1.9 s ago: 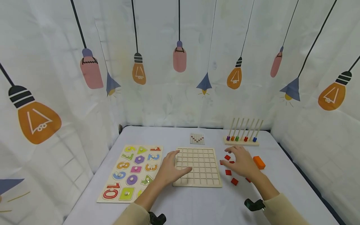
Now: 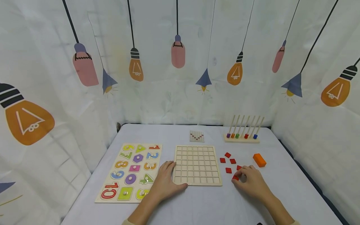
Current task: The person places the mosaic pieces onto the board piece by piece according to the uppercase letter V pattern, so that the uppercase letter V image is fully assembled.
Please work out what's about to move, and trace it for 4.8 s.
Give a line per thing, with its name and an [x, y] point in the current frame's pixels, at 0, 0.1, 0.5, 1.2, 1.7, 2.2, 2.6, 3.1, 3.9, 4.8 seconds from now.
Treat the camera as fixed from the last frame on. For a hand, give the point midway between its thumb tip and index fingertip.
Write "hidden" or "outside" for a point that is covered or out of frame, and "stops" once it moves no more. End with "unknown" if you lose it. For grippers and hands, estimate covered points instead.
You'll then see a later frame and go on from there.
red square mosaic tile: [236, 178] [236, 178] [234, 174] [225, 169] [219, 168] [211, 169] [205, 170] [199, 172] [197, 173] [197, 173]
right hand: [229, 182] [230, 182] [228, 178] [219, 173] [212, 172] [204, 173] [198, 174] [192, 176] [189, 176] [199, 169]

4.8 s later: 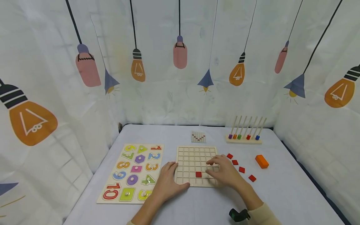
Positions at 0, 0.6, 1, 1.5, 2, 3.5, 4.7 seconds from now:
red square mosaic tile: [231, 171] [231, 171] [231, 171] [231, 171] [230, 171] [225, 167] [205, 166]
right hand: [201, 170] [211, 169] [216, 172] [221, 174] [224, 174] [218, 171] [198, 171]

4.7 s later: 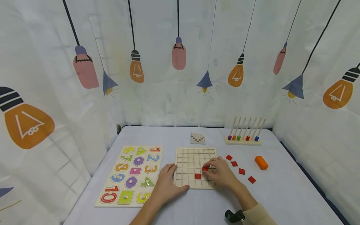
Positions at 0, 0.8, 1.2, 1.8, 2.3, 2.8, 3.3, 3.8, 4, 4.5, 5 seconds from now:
red square mosaic tile: [205, 168] [195, 168] [193, 168] stops
right hand: [198, 173] [188, 171] [185, 172] [183, 173] [184, 173] [184, 172] [191, 167] [200, 164] [205, 164] [214, 164] [217, 164]

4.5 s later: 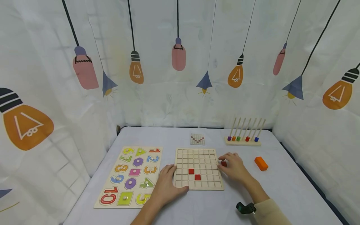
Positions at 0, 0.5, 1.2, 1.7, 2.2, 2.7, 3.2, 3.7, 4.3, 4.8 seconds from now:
red square mosaic tile: [224, 164] [223, 163] [224, 163] [224, 163] [220, 161] [212, 162] [207, 163] [201, 163] [192, 163] [186, 164]
right hand: [214, 164] [217, 165] [219, 167] [218, 166] [214, 164] [206, 165] [199, 166] [193, 166] [184, 166] [178, 167]

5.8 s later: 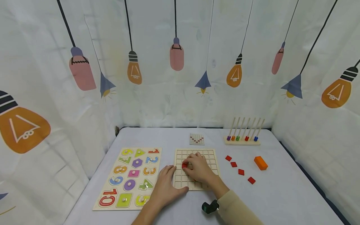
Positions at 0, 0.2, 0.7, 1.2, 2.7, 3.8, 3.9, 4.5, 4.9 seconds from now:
red square mosaic tile: [251, 180] [251, 180] [251, 180] [251, 180] hidden [251, 179] [252, 179] [251, 177] [245, 173]
right hand: [177, 168] [177, 168] [183, 166] [193, 167] [228, 174] [246, 184] [247, 184] [246, 181] [239, 176]

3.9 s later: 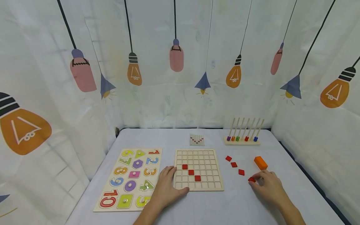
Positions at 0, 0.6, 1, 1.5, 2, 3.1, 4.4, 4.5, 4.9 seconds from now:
red square mosaic tile: [252, 179] [251, 177] [245, 173] [232, 170] [223, 170] [208, 167] [193, 163] [192, 163] [186, 161]
right hand: [247, 184] [246, 181] [239, 176] [227, 173] [217, 173] [202, 171] [185, 166] [184, 166] [179, 163]

